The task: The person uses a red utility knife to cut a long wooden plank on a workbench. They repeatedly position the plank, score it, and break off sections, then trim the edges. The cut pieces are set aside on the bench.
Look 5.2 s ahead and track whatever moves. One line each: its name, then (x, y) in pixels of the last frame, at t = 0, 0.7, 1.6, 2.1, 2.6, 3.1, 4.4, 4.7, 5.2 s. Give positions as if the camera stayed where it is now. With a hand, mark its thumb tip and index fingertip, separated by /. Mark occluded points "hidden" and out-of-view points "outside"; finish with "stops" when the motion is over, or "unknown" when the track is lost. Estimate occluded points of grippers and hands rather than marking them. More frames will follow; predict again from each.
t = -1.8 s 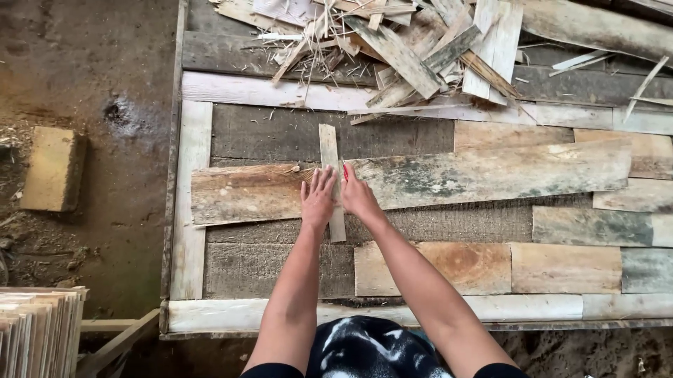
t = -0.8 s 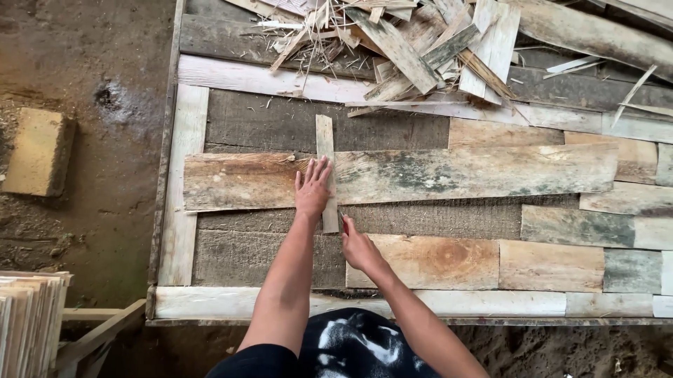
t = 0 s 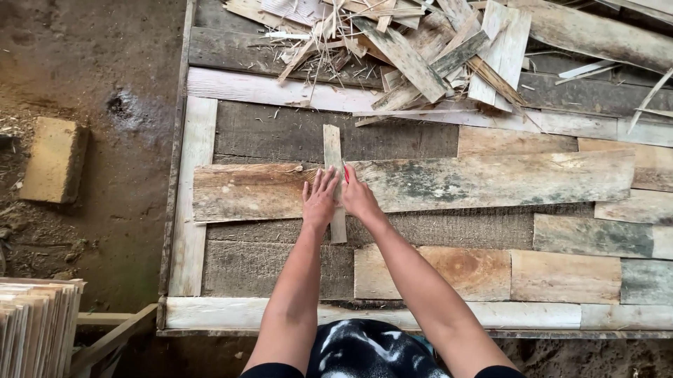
red utility knife: (346, 173) (352, 175) (346, 172) (349, 195) (357, 235) (401, 248) (455, 217) (464, 217) (469, 218)
long mold-stained wooden plank: (429, 184) (429, 184) (427, 184) (430, 184) (429, 186) (434, 184) (447, 179) (464, 179) (470, 173)
narrow pale wooden strip: (335, 184) (336, 183) (335, 183) (336, 183) (335, 183) (331, 182) (335, 139) stops
left hand: (337, 205)/(340, 175) (336, 204)/(340, 175) (338, 204)/(340, 174) (337, 204)/(339, 174) (339, 205)/(340, 174) (337, 197)/(337, 172) (342, 187)/(343, 167) stops
right hand: (341, 186)/(341, 170) (350, 186)/(348, 172) (337, 182)/(346, 182) (342, 208)/(351, 208) (353, 244)/(357, 249) (394, 256)/(394, 258) (449, 197)/(450, 203) (456, 200)/(460, 203) (456, 201)/(464, 209)

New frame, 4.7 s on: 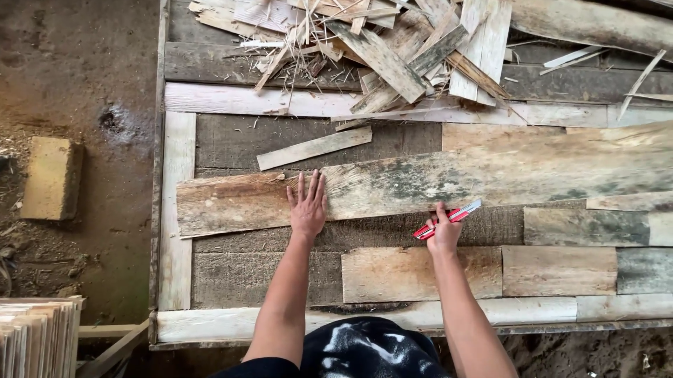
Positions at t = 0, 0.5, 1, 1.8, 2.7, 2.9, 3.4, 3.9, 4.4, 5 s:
red utility knife: (447, 220) (450, 222) (454, 229) (494, 225) (499, 219) (532, 220) (485, 214) (466, 213) (456, 216) (465, 210)
long mold-stained wooden plank: (442, 184) (446, 179) (449, 189) (484, 190) (477, 180) (492, 178) (496, 166) (471, 176) (466, 172) (476, 171)
left hand: (324, 196)/(323, 175) (323, 197)/(321, 175) (338, 207)/(321, 180) (326, 198)/(331, 176) (331, 205)/(342, 180) (327, 179)/(357, 157) (322, 210)/(339, 183) (339, 187)/(337, 167) (337, 189)/(336, 167) (336, 193)/(340, 172)
right hand: (439, 203)/(443, 206) (437, 206)/(444, 213) (445, 211)/(455, 219) (496, 206)/(500, 207) (511, 199)/(510, 197) (538, 201)/(544, 204) (470, 194)/(483, 202) (455, 197)/(463, 203) (442, 201)/(451, 207) (455, 191)/(461, 202)

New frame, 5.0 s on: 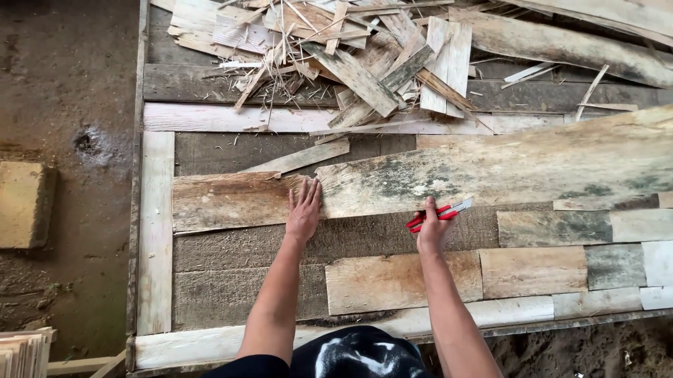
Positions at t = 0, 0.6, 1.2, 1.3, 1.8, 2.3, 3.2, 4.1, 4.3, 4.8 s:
red utility knife: (440, 214) (441, 216) (417, 225) (408, 225) (409, 230) (446, 220) (354, 218) (324, 212) stops
long mold-stained wooden plank: (447, 176) (453, 175) (461, 161) (463, 160) (461, 164) (443, 185) (412, 193) (402, 194) stops
left hand: (318, 205)/(320, 184) (311, 220)/(319, 193) (315, 216)/(319, 194) (315, 217)/(318, 194) (309, 220)/(317, 195) (313, 233)/(311, 186) (312, 220)/(319, 204) stops
right hand: (429, 196)/(435, 206) (429, 198)/(438, 208) (400, 206)/(408, 214) (389, 208)/(398, 216) (391, 212)/(399, 220) (434, 202)/(448, 208) (349, 229)/(350, 230) (323, 231)/(327, 225) stops

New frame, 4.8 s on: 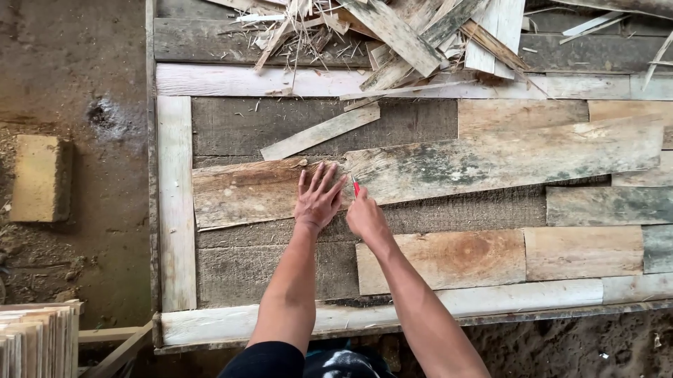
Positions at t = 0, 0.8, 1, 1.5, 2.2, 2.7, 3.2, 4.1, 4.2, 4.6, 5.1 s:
red utility knife: (356, 188) (353, 212) (365, 185) (359, 185) (357, 189) (375, 219) (460, 197) (490, 192) (503, 192) (494, 207) (487, 210)
long mold-stained wooden plank: (444, 168) (443, 169) (443, 167) (445, 166) (448, 170) (460, 166) (502, 157) (591, 114) (596, 115) (561, 136) (555, 143)
short brown plank piece: hidden hidden hidden hidden hidden hidden (278, 180) (279, 199) (278, 201) (271, 202) (267, 202)
left hand: (341, 190)/(347, 177) (341, 191)/(347, 177) (342, 191)/(347, 177) (342, 191)/(347, 177) (342, 192)/(348, 177) (343, 190)/(347, 176) (340, 193)/(351, 177) (346, 212)/(348, 179) (342, 220)/(333, 170) (315, 226)/(321, 175) (299, 224)/(303, 169)
right hand: (353, 209)/(358, 202) (352, 224)/(358, 220) (358, 201)/(366, 196) (354, 198)/(358, 202) (352, 206)/(357, 202) (371, 232)/(371, 243) (451, 180)/(456, 188) (466, 174)/(475, 185) (476, 173)/(489, 183) (467, 191)/(483, 196) (463, 196)/(480, 203)

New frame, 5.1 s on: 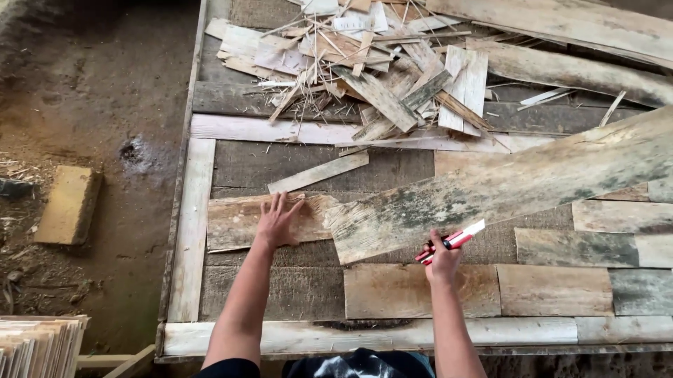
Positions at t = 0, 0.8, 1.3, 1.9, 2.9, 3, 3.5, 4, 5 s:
red utility knife: (451, 242) (435, 247) (418, 244) (409, 241) (387, 226) (387, 222) (390, 213) (403, 213) (385, 202)
long mold-stained wooden plank: (500, 189) (494, 189) (479, 190) (320, 116) (207, 222) (207, 220) (214, 200) (217, 199) (205, 197)
short brown plank piece: (271, 222) (313, 96) (365, 84) stops
narrow pale wooden strip: (319, 172) (319, 172) (319, 172) (319, 172) (319, 172) (319, 172) (319, 172) (337, 170) (325, 159)
left hand: (296, 249)/(303, 203) (328, 127)/(338, 81) (373, 190)/(371, 189) (315, 191)/(304, 177) (307, 238)/(289, 243) (313, 238)/(311, 247) (312, 185)/(308, 171) (321, 183)/(315, 170) (320, 196)/(315, 177)
right hand: (432, 229)/(446, 236) (415, 237)/(427, 240) (398, 233)/(410, 238) (388, 232)/(389, 229) (372, 229)/(373, 223) (375, 226)/(376, 219) (380, 228)/(379, 221) (394, 223)/(393, 219) (373, 205)/(373, 197)

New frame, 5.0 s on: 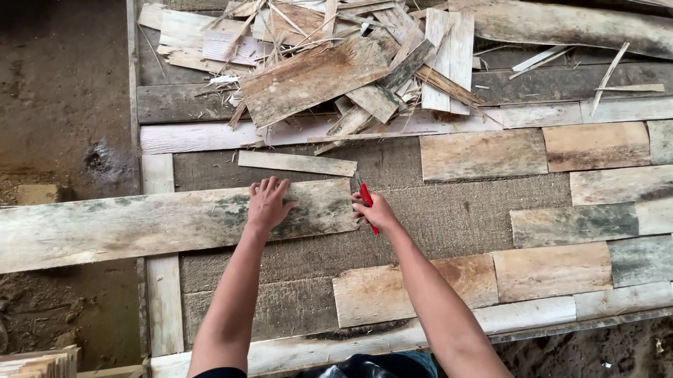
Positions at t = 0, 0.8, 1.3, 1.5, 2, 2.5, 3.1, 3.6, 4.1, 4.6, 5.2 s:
red utility knife: (367, 203) (356, 220) (353, 222) (354, 223) (353, 224) (353, 225) (352, 230) (355, 245) (363, 217) (363, 208) (375, 239)
long mold-stained wooden plank: (168, 222) (177, 220) (178, 219) (178, 219) (177, 219) (178, 221) (178, 221) (179, 220) (178, 219) (173, 223) (186, 227)
left hand: (295, 204)/(288, 184) (338, 222)/(337, 196) (338, 222)/(337, 196) (338, 222)/(337, 196) (338, 222)/(337, 196) (340, 222)/(337, 197) (344, 221)/(337, 195) (341, 220)/(338, 193) (344, 219)/(339, 194) (341, 234)/(339, 203) (331, 239)/(352, 218)
right hand: (355, 209)/(354, 198) (351, 233)/(357, 230) (346, 238)/(354, 236) (346, 238)/(354, 236) (346, 238)/(354, 235) (345, 240)/(353, 237) (348, 245)/(355, 239) (345, 263)/(354, 255) (353, 230)/(359, 230) (353, 221)/(356, 217) (363, 234)/(365, 236)

